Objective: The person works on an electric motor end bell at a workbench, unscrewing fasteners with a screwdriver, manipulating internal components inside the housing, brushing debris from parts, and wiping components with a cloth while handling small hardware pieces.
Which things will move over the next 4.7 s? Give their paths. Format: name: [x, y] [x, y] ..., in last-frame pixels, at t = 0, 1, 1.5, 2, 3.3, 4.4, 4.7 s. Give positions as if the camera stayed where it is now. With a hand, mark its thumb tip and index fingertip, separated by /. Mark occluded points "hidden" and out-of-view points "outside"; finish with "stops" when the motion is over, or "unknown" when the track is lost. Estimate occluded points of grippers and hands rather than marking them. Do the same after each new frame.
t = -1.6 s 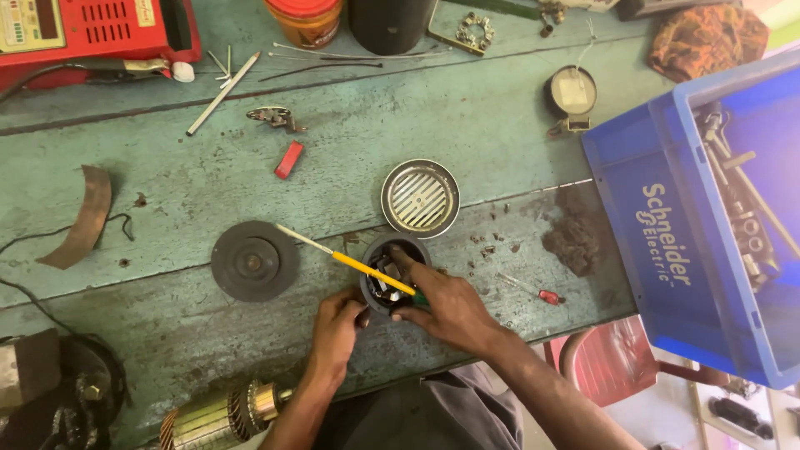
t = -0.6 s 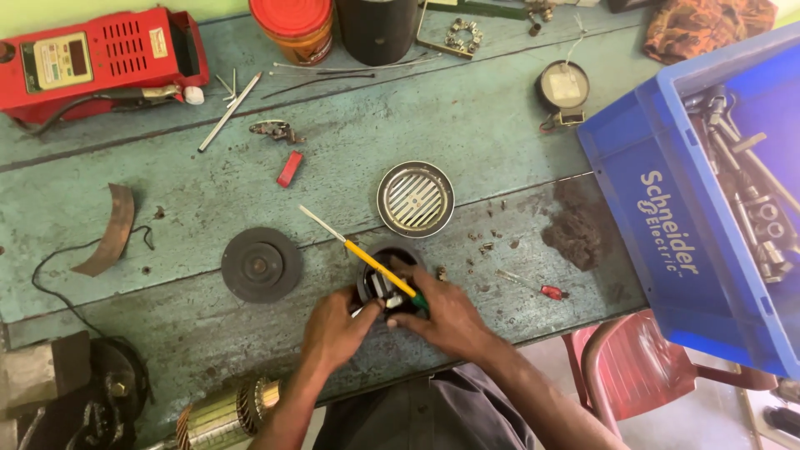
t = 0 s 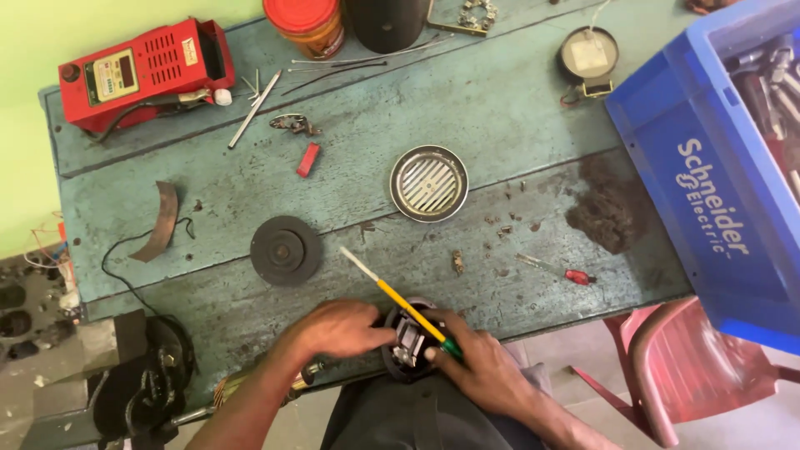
round black end bell housing: [415, 340] [419, 329] [432, 330] [449, 331] stops
yellow screwdriver with green handle: [402, 304] [500, 381] [473, 289] [421, 257] [438, 254] [474, 255] [472, 274]
small silver wrench: hidden hidden hidden [399, 328] [383, 301] [425, 268] [435, 272]
left hand: [393, 339]/[360, 343] [390, 333]/[358, 349] [411, 342]/[403, 331] [403, 319]/[391, 340] [397, 309]/[406, 301] [421, 262]/[432, 273] [436, 272]/[445, 275]
right hand: [430, 356]/[429, 309] [554, 417]/[530, 389] [538, 339]/[532, 303] [458, 307]/[467, 288] [462, 304]/[468, 283] [474, 316]/[489, 301] [476, 328]/[499, 317]

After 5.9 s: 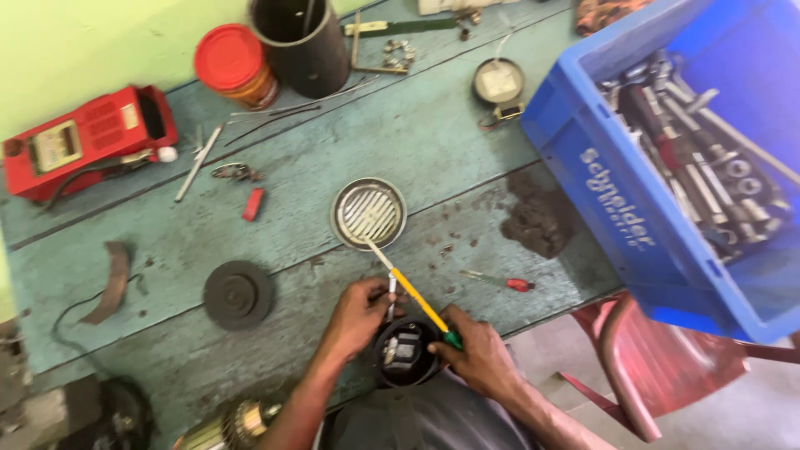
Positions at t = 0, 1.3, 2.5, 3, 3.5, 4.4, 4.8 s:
yellow screwdriver with green handle: [414, 294] [468, 347] [457, 357] [448, 362] [432, 373] [420, 359] [422, 353]
left hand: [393, 293]/[401, 291] [367, 292]/[387, 291] [373, 292]/[388, 294] [373, 293]/[388, 293] [374, 293]/[388, 293] [371, 290]/[384, 291] [377, 285]/[390, 290]
right hand: [433, 347]/[443, 325] [539, 396]/[518, 359] [525, 414]/[492, 371] [507, 423]/[485, 375] [493, 401]/[469, 382] [480, 389]/[463, 357] [491, 405]/[464, 360]

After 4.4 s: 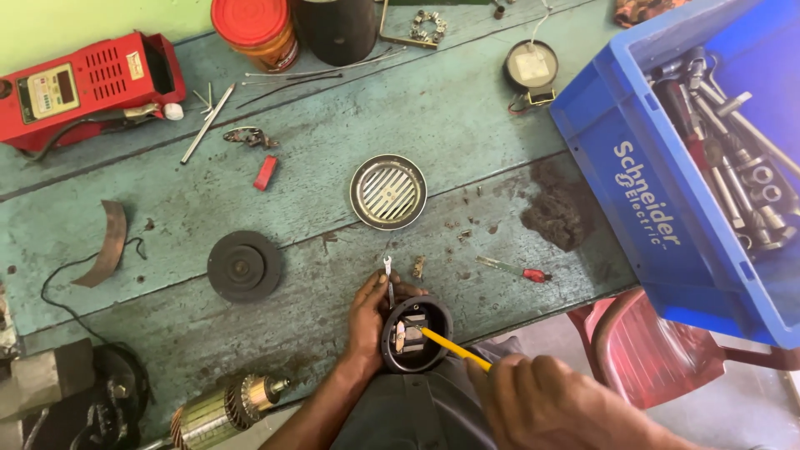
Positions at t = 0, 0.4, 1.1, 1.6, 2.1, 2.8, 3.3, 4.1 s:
round black end bell housing: [416, 334] [419, 333] [413, 332] [409, 334] [405, 323] [403, 322] [404, 329] [406, 332]
yellow screwdriver with green handle: [465, 354] [468, 349] [464, 347] [456, 339] [453, 329] [519, 199] [511, 215] [511, 215]
small silver wrench: [390, 283] [395, 279] [383, 282] [383, 283] [372, 275] [362, 278] [411, 261] [495, 232]
left hand: [383, 277]/[396, 279] [389, 273]/[402, 278] [376, 276]/[389, 279] [378, 276]/[388, 280] [366, 272]/[381, 277] [368, 284]/[372, 276] [376, 288]/[382, 282] [392, 311]/[384, 294]
right hand: [512, 384]/[495, 351] [523, 400]/[494, 354] [515, 402]/[489, 352] [517, 376]/[492, 348] [519, 369]/[481, 335] [533, 251]/[552, 220] [388, 287]/[384, 265] [494, 235]/[492, 226]

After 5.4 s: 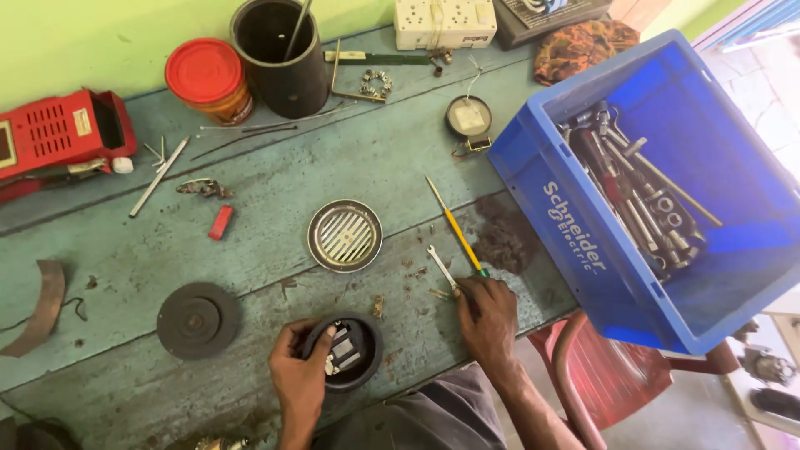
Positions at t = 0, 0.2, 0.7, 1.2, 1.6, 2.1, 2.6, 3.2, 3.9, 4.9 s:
round black end bell housing: [345, 350] [351, 352] [351, 355] [346, 365] [333, 363] [329, 366] [340, 364] stops
dirty brown cloth: [506, 244] [506, 244] [506, 244] [506, 244] [506, 244] [506, 244] [506, 244] [512, 281] [439, 266] [410, 318]
small brass contact piece: [379, 306] [379, 306] [379, 306] [379, 306] [379, 306] [379, 306] [398, 305] [428, 304] [412, 316] [389, 328]
left hand: [331, 331]/[321, 324] [333, 332]/[323, 324] [304, 332]/[329, 321] [319, 351]/[295, 330] [309, 359]/[284, 343] [325, 365]/[309, 348] [373, 339]/[387, 295] [433, 328]/[427, 294] [425, 333]/[412, 306] [402, 350]/[384, 317]
right hand: [459, 293]/[461, 281] [455, 291]/[456, 279] [431, 281]/[428, 273] [441, 277]/[447, 271] [437, 287]/[442, 280] [415, 315]/[416, 303] [459, 293]/[461, 283] [521, 274]/[516, 260] [471, 251]/[449, 248] [410, 315]/[400, 301]

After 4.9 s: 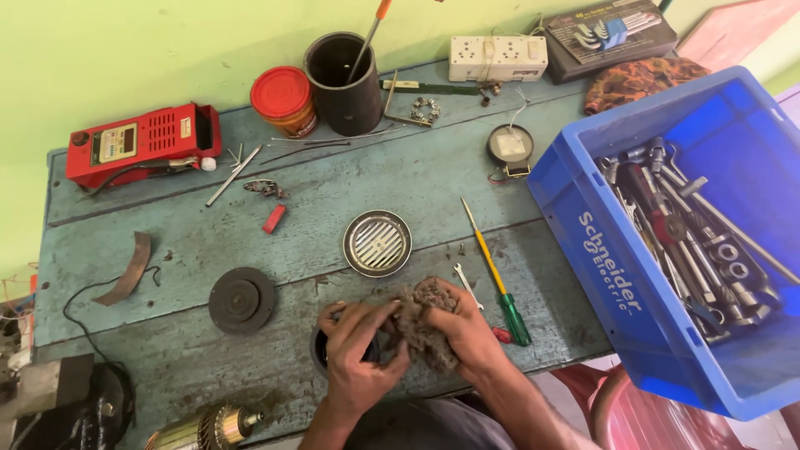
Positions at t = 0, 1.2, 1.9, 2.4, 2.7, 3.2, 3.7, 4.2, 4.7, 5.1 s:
dirty brown cloth: [425, 323] [431, 281] [398, 314] [411, 300] [412, 323] [418, 301] [420, 311] [444, 283] [414, 312] [430, 318]
small brass contact piece: [399, 324] [390, 314] [395, 315] [399, 316] [403, 316] [409, 317] [407, 309] [404, 301] [402, 306] [401, 311]
left hand: [402, 340]/[388, 304] [389, 323]/[390, 331] [382, 324]/[379, 315] [404, 330]/[394, 326] [407, 344]/[397, 339] [418, 333]/[405, 330] [414, 341]/[396, 331] [410, 316]/[399, 314] [406, 314]/[390, 317] [397, 320]/[398, 295]
right hand: [420, 314]/[413, 300] [440, 271]/[434, 259] [395, 314]/[393, 299] [413, 284]/[406, 275] [408, 328]/[395, 305] [423, 275]/[418, 274] [416, 328]/[410, 314] [463, 262]/[452, 256] [413, 303]/[409, 297] [418, 309]/[412, 287]

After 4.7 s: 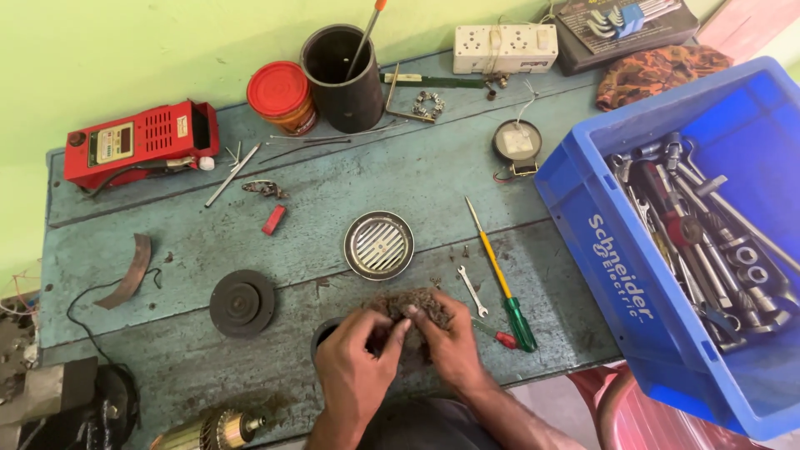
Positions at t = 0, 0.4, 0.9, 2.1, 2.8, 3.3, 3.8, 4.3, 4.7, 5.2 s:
dirty brown cloth: [414, 319] [428, 327] [423, 330] [428, 316] [448, 312] [431, 350] [411, 354] [415, 332] [455, 333] [468, 357]
small brass contact piece: [400, 316] [398, 321] [396, 322] [391, 330] [391, 331] [372, 324] [385, 325] [393, 326] [382, 324] [388, 336]
left hand: [403, 324]/[388, 327] [394, 330]/[394, 305] [391, 329]/[390, 308] [392, 333]/[382, 324] [393, 341]/[386, 331] [364, 325]/[379, 324] [382, 333]/[394, 326] [394, 337]/[399, 326] [382, 333]/[375, 307] [380, 341]/[380, 310]
right hand: [412, 310]/[408, 304] [416, 318]/[410, 295] [414, 318]/[408, 302] [433, 313]/[424, 292] [434, 297]/[434, 284] [422, 321]/[419, 325] [399, 328]/[392, 322] [406, 308]/[400, 306] [457, 294]/[450, 284] [453, 350]/[449, 337]

